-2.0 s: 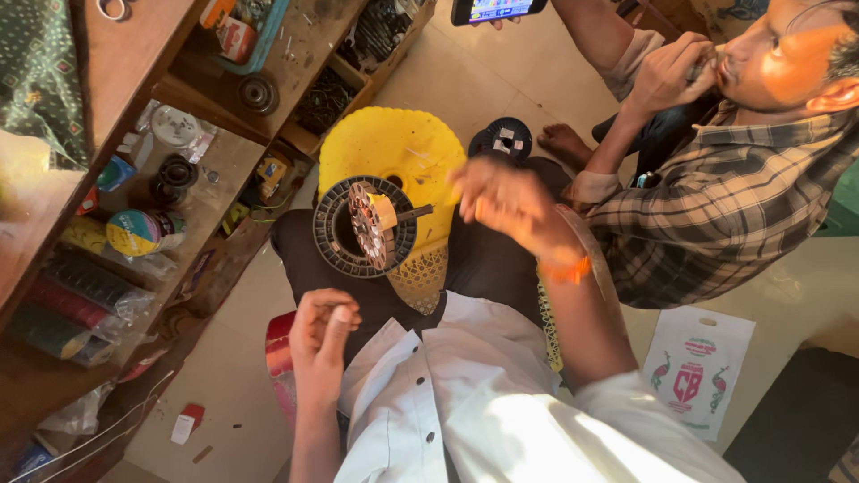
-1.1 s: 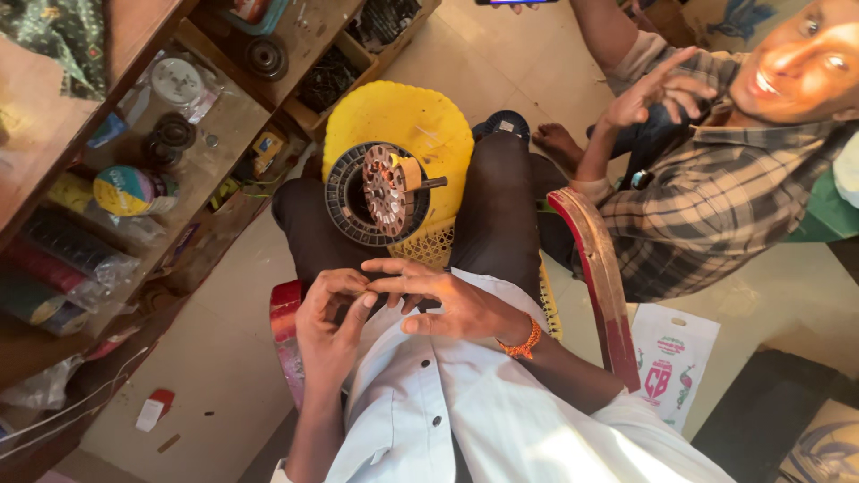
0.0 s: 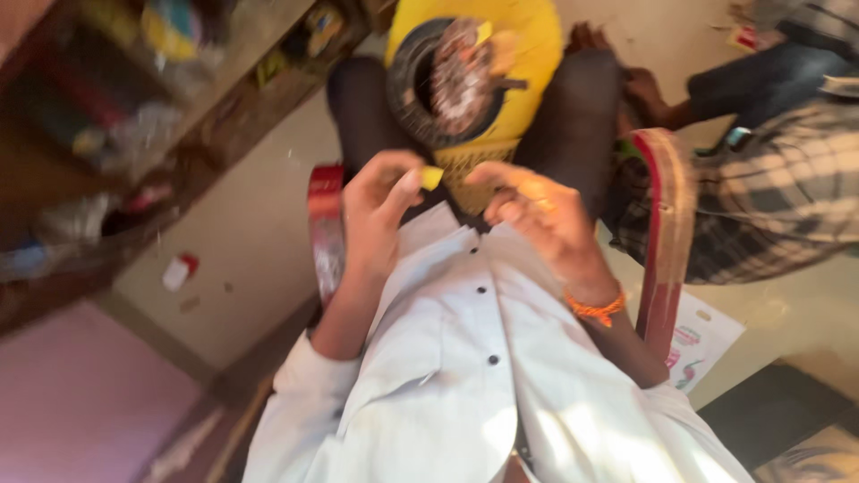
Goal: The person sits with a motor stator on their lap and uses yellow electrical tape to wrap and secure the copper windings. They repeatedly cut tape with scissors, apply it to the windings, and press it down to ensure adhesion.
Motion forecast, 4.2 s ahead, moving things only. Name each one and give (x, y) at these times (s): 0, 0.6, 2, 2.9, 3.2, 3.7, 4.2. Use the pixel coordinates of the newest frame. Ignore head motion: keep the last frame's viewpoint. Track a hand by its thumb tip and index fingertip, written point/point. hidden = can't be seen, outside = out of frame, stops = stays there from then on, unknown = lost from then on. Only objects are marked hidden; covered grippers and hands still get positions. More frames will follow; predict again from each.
metal motor stator with copper windings and shaft: (463, 78) (463, 78) (463, 78) (463, 78) (481, 62) stops
small piece of yellow tape: (429, 177) (482, 173) (518, 143) (524, 96) (516, 67) (513, 65) (508, 65)
left hand: (415, 177)/(419, 170) (453, 175)/(473, 169) (505, 150)/(503, 132) (480, 127)/(480, 112) (462, 112)/(463, 105) (473, 103)/(474, 96) (489, 96)/(485, 64)
right hand: (502, 208)/(480, 173) (501, 172)/(489, 162) (513, 140)/(528, 135) (525, 96)/(542, 91) (514, 68)/(537, 61) (512, 66)/(531, 64) (509, 66)/(526, 59)

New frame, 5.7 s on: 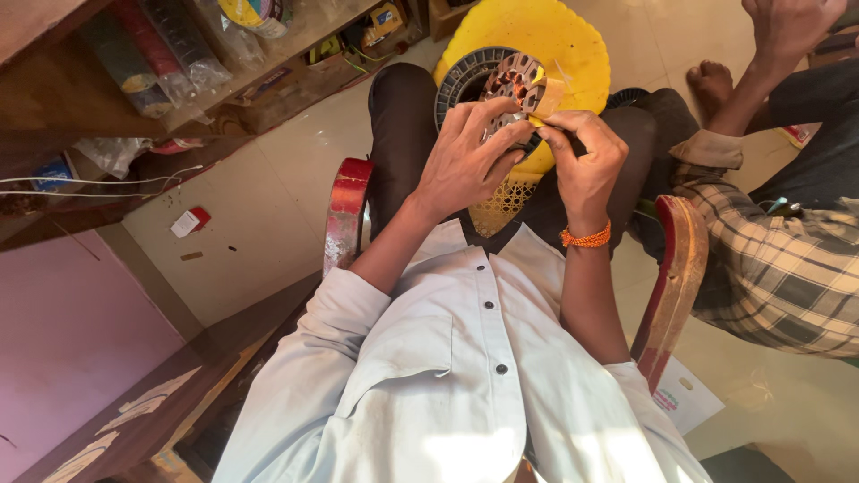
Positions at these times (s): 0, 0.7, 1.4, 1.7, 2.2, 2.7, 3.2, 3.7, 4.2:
left hand: (518, 155)/(530, 123) (512, 125)/(509, 115) (529, 128)/(516, 122) (534, 114)/(506, 124) (538, 111)/(519, 125) (537, 113)/(517, 127) (534, 113)/(516, 129) (540, 119)/(525, 123) (531, 138)/(538, 105)
right hand: (540, 125)/(555, 119) (581, 130)/(569, 125) (545, 150)/(550, 119) (540, 158)/(540, 118) (548, 157)/(566, 117) (544, 160)/(553, 119) (555, 150)/(557, 115) (555, 157)/(556, 118) (549, 157)/(555, 113)

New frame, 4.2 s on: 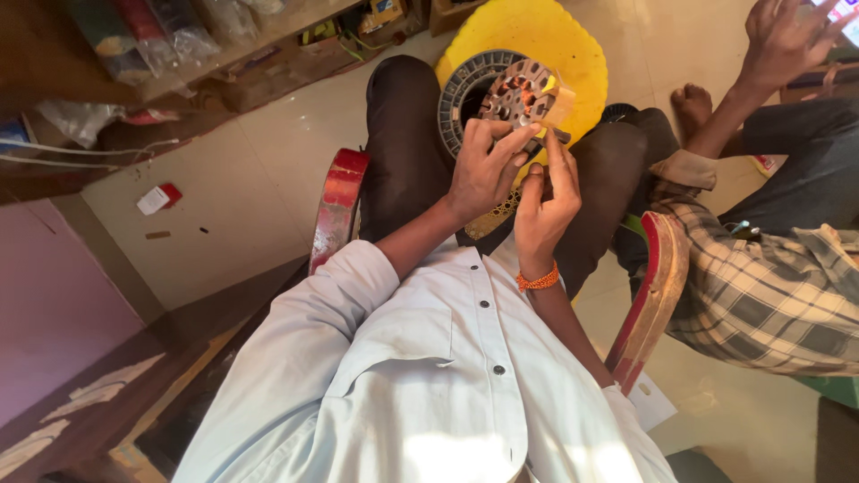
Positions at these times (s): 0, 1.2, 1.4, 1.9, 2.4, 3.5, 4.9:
metal motor stator with copper windings and shaft: (523, 106) (511, 106) (513, 110) (508, 116) (517, 115) (512, 115) (509, 89)
small piece of yellow tape: (541, 131) (526, 133) (528, 133) (525, 136) (536, 133) (516, 119) (509, 89)
left hand: (525, 151)/(535, 122) (515, 158)/(518, 123) (517, 160)/(519, 126) (518, 164)/(515, 131) (514, 173)/(508, 120) (481, 134)/(516, 100) (492, 170)/(521, 150)
right hand: (540, 172)/(550, 130) (538, 168)/(542, 132) (534, 171)/(541, 134) (552, 165)/(545, 143) (549, 90)/(548, 66) (566, 151)/(563, 135) (507, 178)/(506, 173)

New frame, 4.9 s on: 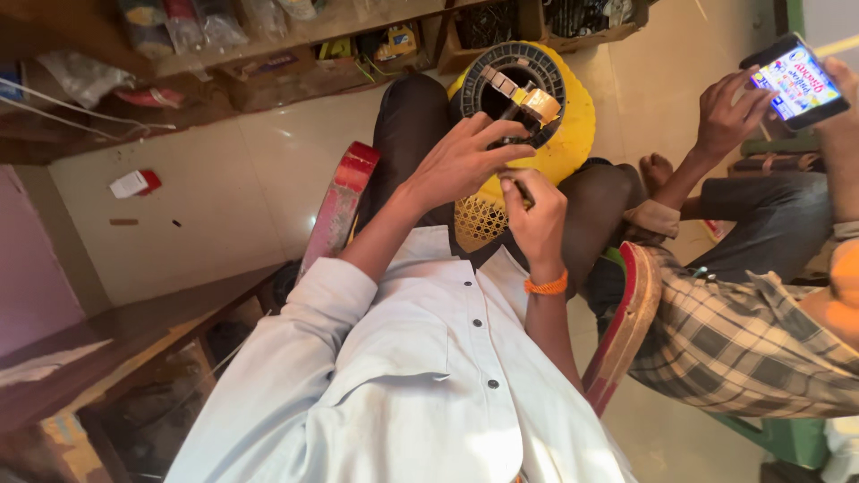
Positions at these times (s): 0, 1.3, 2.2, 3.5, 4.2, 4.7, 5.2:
metal motor stator with copper windings and shaft: (519, 95) (517, 98) (512, 80) (491, 80) (508, 78) (509, 75) (517, 72)
small piece of yellow tape: (519, 95) (509, 97) (509, 87) (492, 83) (509, 82) (511, 79) (517, 76)
left hand: (494, 169)/(524, 151) (505, 160)/(508, 149) (485, 135)/(488, 124) (470, 140)/(469, 131) (490, 158)/(490, 148) (515, 126)/(519, 112) (520, 88)/(524, 89)
right hand: (507, 177)/(507, 173) (637, 186)/(634, 179) (642, 211)/(633, 208) (617, 252)/(642, 243) (510, 161)/(509, 157) (571, 103)/(579, 99) (544, 20)/(556, 17)

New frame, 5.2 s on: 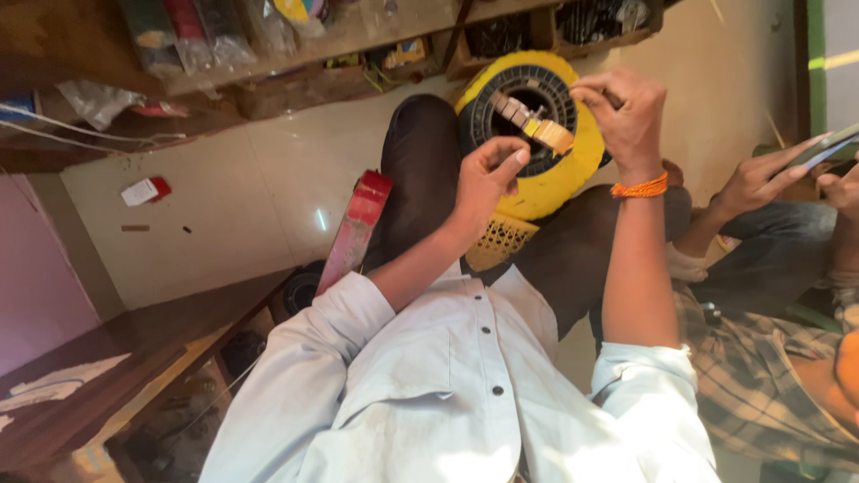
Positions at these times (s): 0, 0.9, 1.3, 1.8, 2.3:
metal motor stator with copper windings and shaft: (532, 123) (534, 130) (527, 134) (544, 147) (546, 135)
small piece of yellow tape: (532, 127) (530, 132) (524, 132) (538, 145) hidden
left hand: (534, 141)/(537, 139) (524, 167)/(532, 151) (513, 185)/(537, 167) (531, 166)/(583, 118) (531, 146)/(566, 126)
right hand: (560, 77)/(572, 73) (575, 181)/(577, 182) (523, 185)/(528, 183) (528, 188)/(533, 185) (535, 186)/(538, 182)

